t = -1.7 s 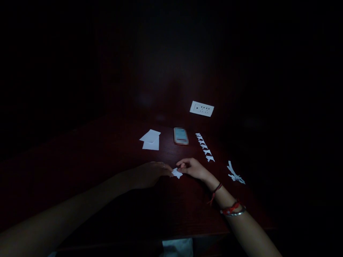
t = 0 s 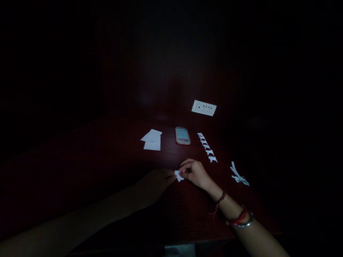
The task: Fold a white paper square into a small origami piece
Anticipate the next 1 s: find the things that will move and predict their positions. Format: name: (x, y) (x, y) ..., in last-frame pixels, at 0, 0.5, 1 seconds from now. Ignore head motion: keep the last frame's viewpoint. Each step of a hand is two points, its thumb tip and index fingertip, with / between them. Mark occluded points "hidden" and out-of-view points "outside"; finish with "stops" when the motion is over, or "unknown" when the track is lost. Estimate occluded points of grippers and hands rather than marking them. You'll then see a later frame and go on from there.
right hand: (182, 174)/(178, 172) (180, 177)/(176, 178) (183, 181)/(177, 181)

